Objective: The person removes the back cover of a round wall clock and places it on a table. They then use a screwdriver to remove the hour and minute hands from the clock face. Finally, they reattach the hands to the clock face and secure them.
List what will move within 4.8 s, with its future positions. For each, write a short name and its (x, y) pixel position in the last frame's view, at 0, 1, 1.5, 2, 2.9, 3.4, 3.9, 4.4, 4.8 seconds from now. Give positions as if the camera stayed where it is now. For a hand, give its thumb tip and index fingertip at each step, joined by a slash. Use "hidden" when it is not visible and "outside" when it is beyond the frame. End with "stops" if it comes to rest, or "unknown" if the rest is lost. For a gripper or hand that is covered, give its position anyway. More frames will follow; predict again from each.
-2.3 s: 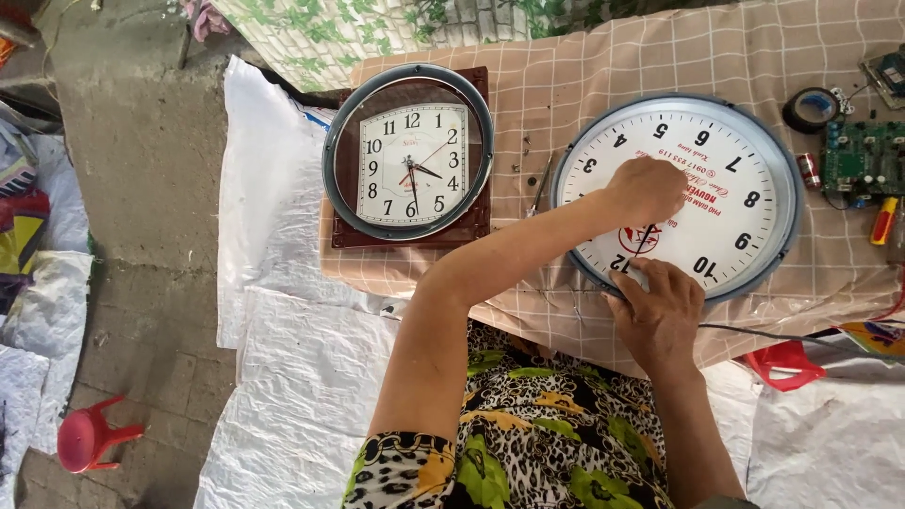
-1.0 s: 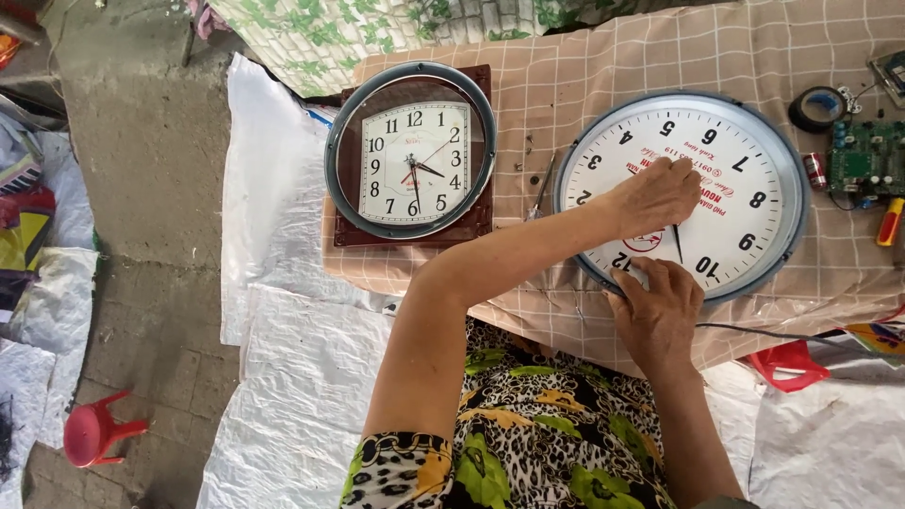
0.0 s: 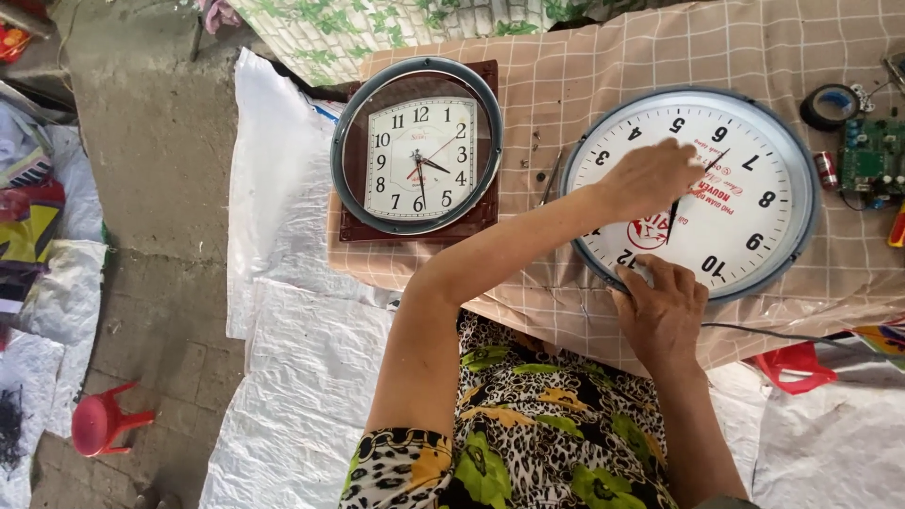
long minute hand: (713, 164) (708, 155) (696, 153) (692, 152) (677, 151) (672, 152) (636, 173) (651, 207) (663, 234)
short hour hand: (672, 222) (670, 235) (680, 234) (683, 225) (695, 227) (696, 227) (696, 227) (697, 228) (692, 216)
left hand: (671, 179)/(686, 184) (675, 199)/(682, 198) (680, 197)/(678, 196) (665, 196)/(677, 200) (667, 199)/(670, 201) (673, 195)/(673, 198) (669, 193)/(669, 197) (681, 193)/(676, 203) (680, 178)/(687, 177)

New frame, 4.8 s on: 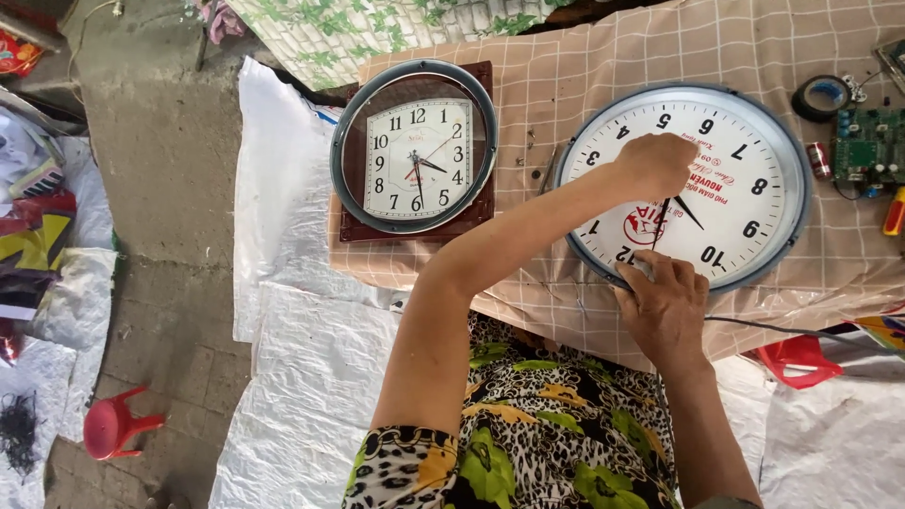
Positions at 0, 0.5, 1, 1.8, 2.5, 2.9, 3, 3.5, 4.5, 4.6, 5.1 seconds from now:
long minute hand: (659, 229) (662, 232) (693, 230) (710, 161) (718, 196) (712, 176) (716, 172) (706, 165) (675, 151) (672, 150) (666, 194)
left hand: (674, 172)/(682, 171) (664, 185)/(669, 194) (663, 184)/(668, 189) (674, 189)/(668, 199) (663, 194)/(672, 194) (669, 189)/(669, 194) (669, 191)/(668, 196) (670, 195)/(665, 198) (659, 193)/(666, 196) stops

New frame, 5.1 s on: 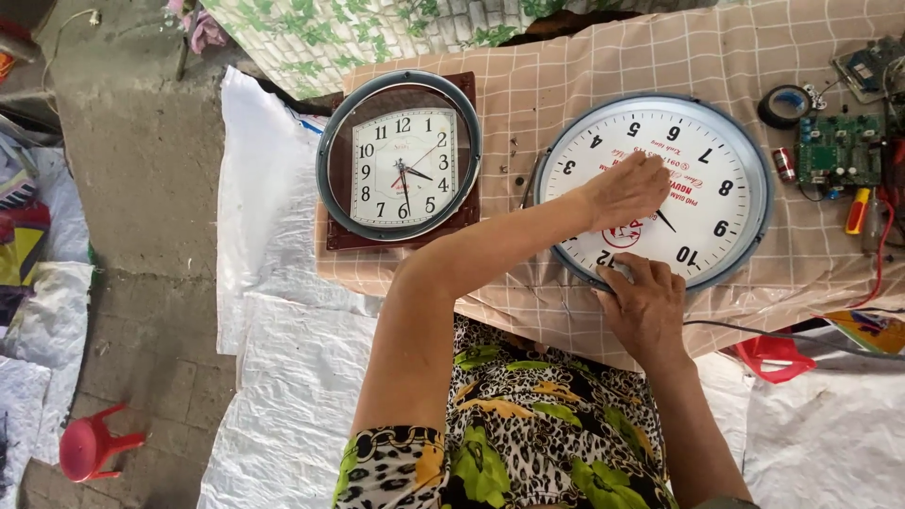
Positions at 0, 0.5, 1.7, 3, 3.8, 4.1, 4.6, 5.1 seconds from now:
long minute hand: (641, 194) (637, 232) (658, 227) (652, 223) (670, 219) (674, 212) (676, 210) (683, 207)
left hand: (638, 192)/(640, 195) (641, 180)/(640, 185) (640, 197)/(640, 193) (515, 151)/(513, 148) (636, 192)/(638, 194) (637, 191)/(635, 199) (644, 197)/(645, 199) (640, 196)/(650, 200)

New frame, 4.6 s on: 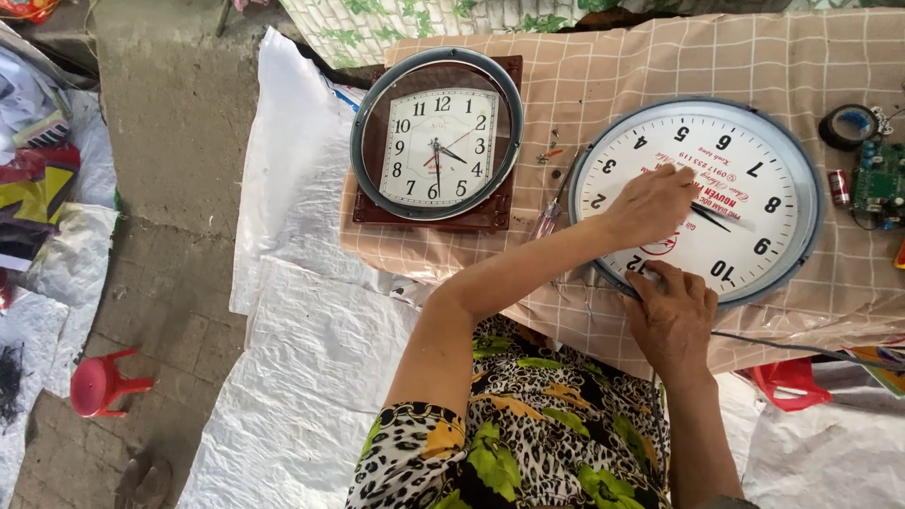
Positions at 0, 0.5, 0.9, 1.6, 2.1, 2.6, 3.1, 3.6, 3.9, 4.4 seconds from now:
long minute hand: (725, 219) (733, 216) (732, 203) (723, 193) hidden hidden hidden hidden (627, 199) (549, 140)
short hour hand: (710, 218) (716, 216) (719, 212) (712, 205) hidden hidden hidden hidden hidden (692, 211)
left hand: (689, 203)/(689, 204) (684, 201)/(695, 207) (686, 196)/(695, 200) (679, 205)/(684, 201) (674, 195)/(673, 193) (675, 194)/(673, 193) (679, 192)/(674, 195) (673, 189)/(667, 196) (625, 200)/(626, 206) (549, 168)/(548, 163)
right hand: (629, 298)/(631, 276) (629, 299)/(631, 277) (629, 299)/(632, 277) (632, 290)/(638, 273) (688, 202)/(691, 191) (693, 201)/(693, 199) (693, 201)/(691, 198) (692, 190)/(680, 196) (632, 188)/(631, 198) (690, 214)/(690, 194)

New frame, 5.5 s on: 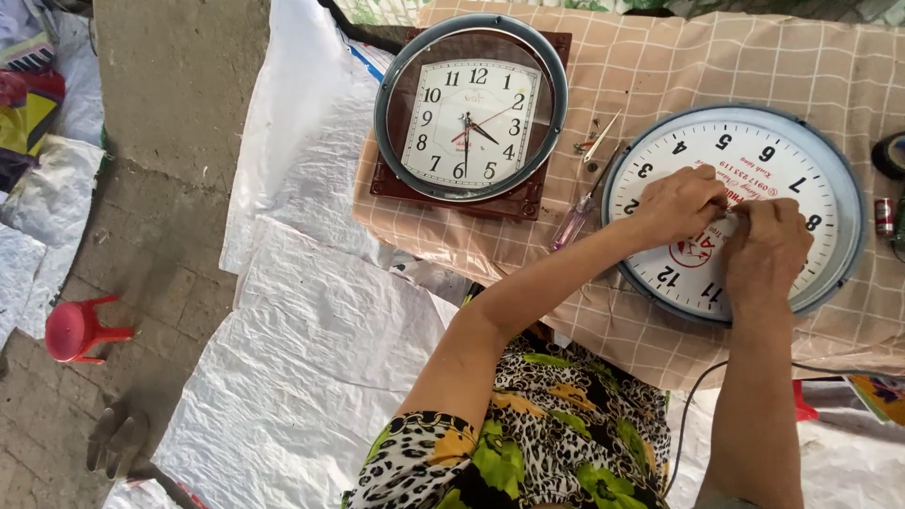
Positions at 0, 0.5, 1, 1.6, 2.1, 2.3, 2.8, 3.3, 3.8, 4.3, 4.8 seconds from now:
short hour hand: hidden (713, 203) (658, 172) (599, 140) stops
left hand: (716, 205)/(712, 209) (710, 203)/(712, 206) (598, 131)/(594, 126) (595, 161)/(600, 144) (641, 241)/(620, 196) (616, 244)/(602, 207) (565, 232)/(577, 196) (580, 221)/(593, 184) stops
right hand: (743, 213)/(742, 207) (728, 209)/(724, 200) (785, 284)/(786, 270) (779, 293)/(837, 286) (728, 230)/(748, 218) (711, 208)/(724, 200) (721, 209)/(713, 206) (714, 204)/(723, 204) (714, 203)/(726, 199) (727, 204)/(728, 197) (730, 211)/(719, 195)

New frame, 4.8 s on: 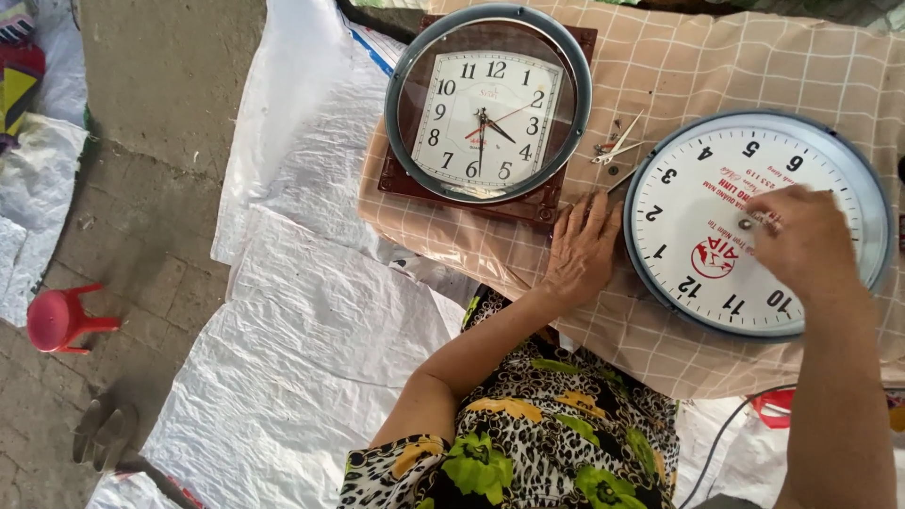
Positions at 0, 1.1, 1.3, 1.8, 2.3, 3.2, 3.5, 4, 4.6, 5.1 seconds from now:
round blue-rimmed wall clock: (758, 225) (758, 225) (758, 225) (758, 225) (758, 225) (758, 225) (758, 225) (754, 229) (767, 222) (801, 217)
small metal nut: (745, 223) (744, 223) (743, 223) (743, 224) (752, 217) (613, 172) stops
left hand: (603, 240)/(619, 203) (603, 238)/(618, 205) (604, 238)/(619, 206) (603, 242)/(618, 209) (605, 241)/(620, 208) (610, 248)/(619, 213) (605, 243)/(618, 217) (599, 234)/(614, 202) (636, 230)/(632, 187) (655, 221)/(636, 171)
right hand: (757, 230)/(746, 212) (750, 230)/(749, 215) (741, 223)/(749, 225) (744, 231)/(747, 217) (757, 222)/(762, 217) (631, 176)/(629, 162) (762, 231)/(764, 215) (805, 264)/(842, 243) (795, 290)/(823, 294) (821, 302)/(861, 325)

